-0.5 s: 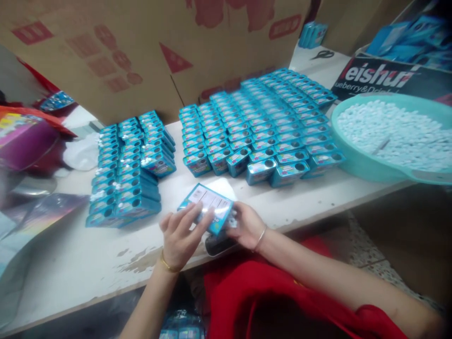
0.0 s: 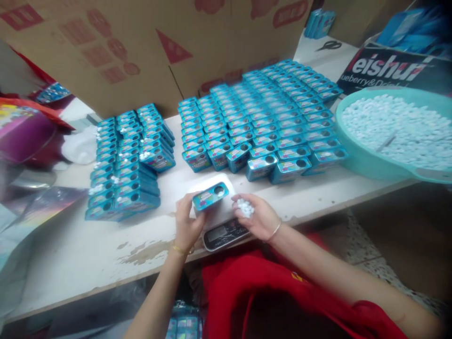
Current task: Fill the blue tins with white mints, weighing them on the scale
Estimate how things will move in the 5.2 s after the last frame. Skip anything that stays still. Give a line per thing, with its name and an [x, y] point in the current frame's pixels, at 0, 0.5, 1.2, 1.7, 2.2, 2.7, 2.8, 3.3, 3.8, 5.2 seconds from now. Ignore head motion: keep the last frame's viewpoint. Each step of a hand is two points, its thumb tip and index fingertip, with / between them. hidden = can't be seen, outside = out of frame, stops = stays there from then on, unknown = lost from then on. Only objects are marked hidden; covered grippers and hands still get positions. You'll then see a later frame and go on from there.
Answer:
blue mint tin: [210, 198] [207, 194] [207, 194] [207, 194] [207, 194] [207, 194] [207, 194] [207, 194] [199, 166] [200, 167]
handful of white mints: [244, 207] [259, 220] [266, 224] [255, 213] [265, 219] [271, 224] [271, 224] [274, 220] stops
left hand: [204, 208]/[201, 196] [240, 236]/[243, 224] [269, 234]/[269, 232] [214, 195]/[215, 188] [276, 234]/[274, 232] [286, 240]/[283, 241] [285, 240]/[282, 241] [222, 206]/[213, 180] [199, 169]/[196, 159] [206, 188]/[198, 175]
right hand: [239, 197]/[236, 199] [257, 211]/[250, 208] [260, 216]/[258, 214] [254, 204]/[251, 202] [260, 213]/[257, 212] [267, 218]/[263, 217] [266, 218]/[262, 217] [269, 212]/[267, 210] stops

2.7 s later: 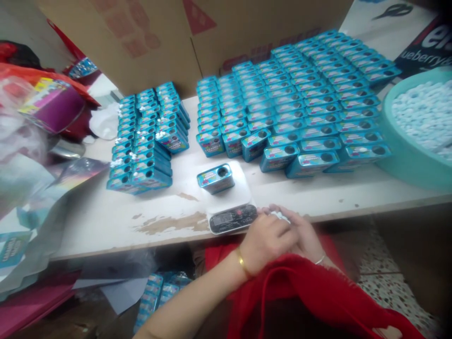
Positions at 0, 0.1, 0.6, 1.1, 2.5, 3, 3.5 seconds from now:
blue mint tin: [215, 178] [215, 178] [215, 178] [211, 149] stops
left hand: [295, 235]/[291, 235] [294, 235]/[290, 235] [231, 191]/[224, 162] [211, 152]/[209, 141] [216, 169]/[210, 156] [178, 179]/[175, 175] [208, 194]/[205, 175]
right hand: [276, 210]/[273, 208] [276, 210]/[272, 208] [280, 205]/[278, 202] [279, 205]/[278, 203] [281, 208]/[276, 203] [279, 207]/[272, 202] [270, 205]/[261, 200]

